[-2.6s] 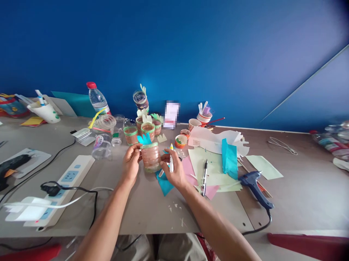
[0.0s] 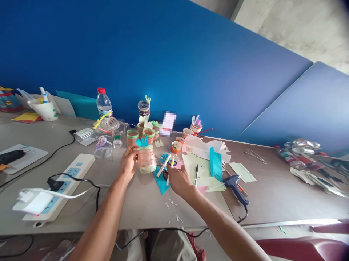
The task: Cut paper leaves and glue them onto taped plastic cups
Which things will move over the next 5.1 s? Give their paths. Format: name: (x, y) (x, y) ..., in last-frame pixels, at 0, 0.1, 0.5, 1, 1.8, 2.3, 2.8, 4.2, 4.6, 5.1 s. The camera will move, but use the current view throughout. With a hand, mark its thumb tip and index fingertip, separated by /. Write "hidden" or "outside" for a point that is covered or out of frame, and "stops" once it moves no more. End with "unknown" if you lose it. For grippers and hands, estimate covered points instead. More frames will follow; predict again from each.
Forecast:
taped plastic cup with blue paper leaves: (147, 159) (147, 159) (148, 159) (148, 159) (150, 157) (152, 159) (150, 161) (159, 161) stops
white marker with yellow band: (170, 173) (169, 173) (168, 172) (165, 171) (165, 171) (165, 171) (165, 173) (178, 157) (185, 152) (183, 156)
white marker cap: hidden hidden hidden hidden hidden hidden hidden hidden (110, 152) (150, 171)
left hand: (139, 148)/(138, 149) (139, 148)/(138, 148) (140, 148)/(139, 148) (140, 148)/(139, 148) (139, 148)/(139, 147) (142, 149)/(142, 150) (140, 149)/(141, 153) (140, 154)/(139, 156) (122, 149)/(119, 150) (153, 166)/(154, 163)
right hand: (169, 172)/(168, 170) (170, 174)/(168, 172) (172, 178)/(167, 169) (198, 176)/(191, 172) (184, 166)/(178, 164) (179, 168)/(172, 167) (169, 169)/(167, 171) (174, 157)/(173, 158) (182, 152)/(182, 154) (184, 156)/(182, 156)

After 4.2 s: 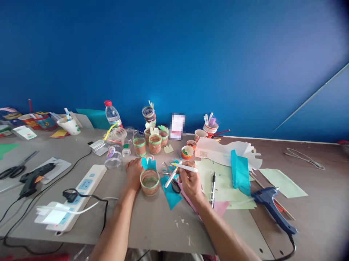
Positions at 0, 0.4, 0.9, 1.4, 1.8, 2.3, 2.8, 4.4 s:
white marker with yellow band: (187, 167) (195, 162) (191, 167) (186, 171) (185, 172) (183, 173) (183, 172) (175, 179)
white marker cap: hidden (113, 166) (155, 183) (157, 177) (157, 174) (160, 176) (164, 178) (156, 160)
left hand: (147, 164)/(146, 165) (119, 166)/(118, 166) (152, 184)/(153, 180) (155, 177)/(157, 174) (155, 176)/(157, 173) (159, 176)/(162, 175) (162, 179)/(166, 176) (156, 187)/(145, 154)
right hand: (181, 168)/(181, 168) (190, 162)/(190, 165) (190, 169)/(189, 168) (186, 172)/(185, 171) (184, 175)/(183, 174) (181, 176)/(181, 176) (182, 174)/(181, 176) (174, 171)/(168, 167)

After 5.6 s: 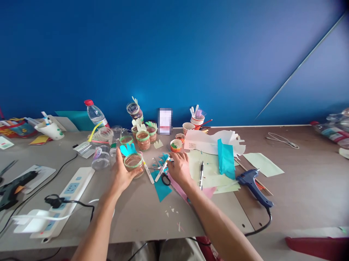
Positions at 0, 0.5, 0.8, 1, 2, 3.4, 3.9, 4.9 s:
pale green paper leaf cutout: (158, 144) (158, 144) (158, 144) (158, 144) (158, 144) (168, 147) (171, 150) (166, 157)
right hand: (170, 160)/(168, 154) (171, 161)/(168, 154) (170, 160)/(168, 154) (171, 160)/(169, 153) (177, 155)/(177, 147) (177, 150)/(173, 148) (173, 155)/(174, 159) (167, 161)/(168, 162)

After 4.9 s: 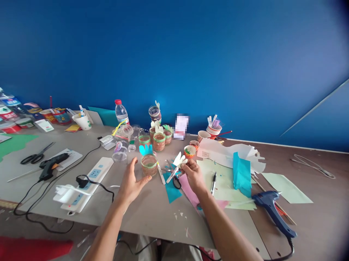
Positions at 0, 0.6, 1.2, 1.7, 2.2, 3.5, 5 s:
taped plastic cup with blue paper leaves: (149, 165) (149, 164) (164, 151) stops
pale green paper leaf cutout: (180, 160) (179, 160) (187, 156) (187, 155) (186, 155) (185, 156) (171, 170)
plastic cup with green tape bands: (145, 140) (145, 140) (145, 140) (145, 140) (145, 140) (147, 149) (158, 171)
left hand: (149, 174)/(137, 157) (152, 167)/(144, 156) (169, 153)/(161, 143) unknown
right hand: (181, 164)/(182, 165) (181, 164)/(182, 165) (188, 160)/(190, 162) (189, 159)/(190, 160) (189, 160)/(190, 161) (187, 161)/(189, 162) (179, 167)/(177, 166)

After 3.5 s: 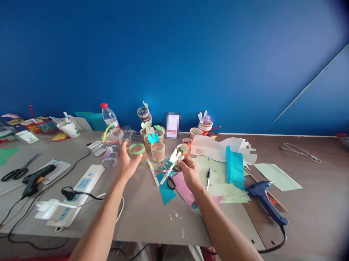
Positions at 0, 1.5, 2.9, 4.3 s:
pale green paper leaf cutout: (176, 156) (164, 171) stops
plastic cup with green tape bands: (137, 153) (150, 175) (148, 175) (147, 172)
blue hot glue gun: (262, 194) (262, 194) (262, 194) (285, 182)
left hand: (140, 154)/(128, 141) (146, 170)/(151, 162) (144, 169)/(151, 162) (146, 167)/(152, 162)
right hand: (178, 161)/(180, 162) (171, 168)/(170, 166) (228, 187)/(226, 182) (257, 191)/(257, 186)

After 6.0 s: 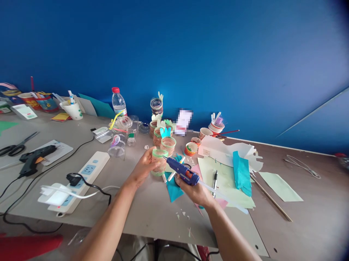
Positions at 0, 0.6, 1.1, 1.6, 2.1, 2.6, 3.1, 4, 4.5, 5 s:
pale green paper leaf cutout: (171, 168) (171, 168) (171, 168) (171, 168) (171, 168) (171, 168) (171, 168) (171, 166) (185, 153) (176, 154)
plastic cup with green tape bands: (159, 162) (159, 162) (159, 161) (159, 160) (157, 160) (157, 160) (157, 161) (157, 160) (160, 163) (164, 167)
blue hot glue gun: (183, 172) (183, 172) (185, 169) (188, 167) (206, 174) (258, 188) (260, 197) (263, 201) stops
right hand: (176, 179)/(180, 182) (175, 179)/(183, 184) (178, 177)/(183, 182) (181, 175)/(179, 175) (199, 185)/(193, 175) (256, 198)/(260, 188) (263, 201)/(263, 192) (175, 168)/(177, 170) (189, 156)/(190, 159) (180, 158)/(180, 163)

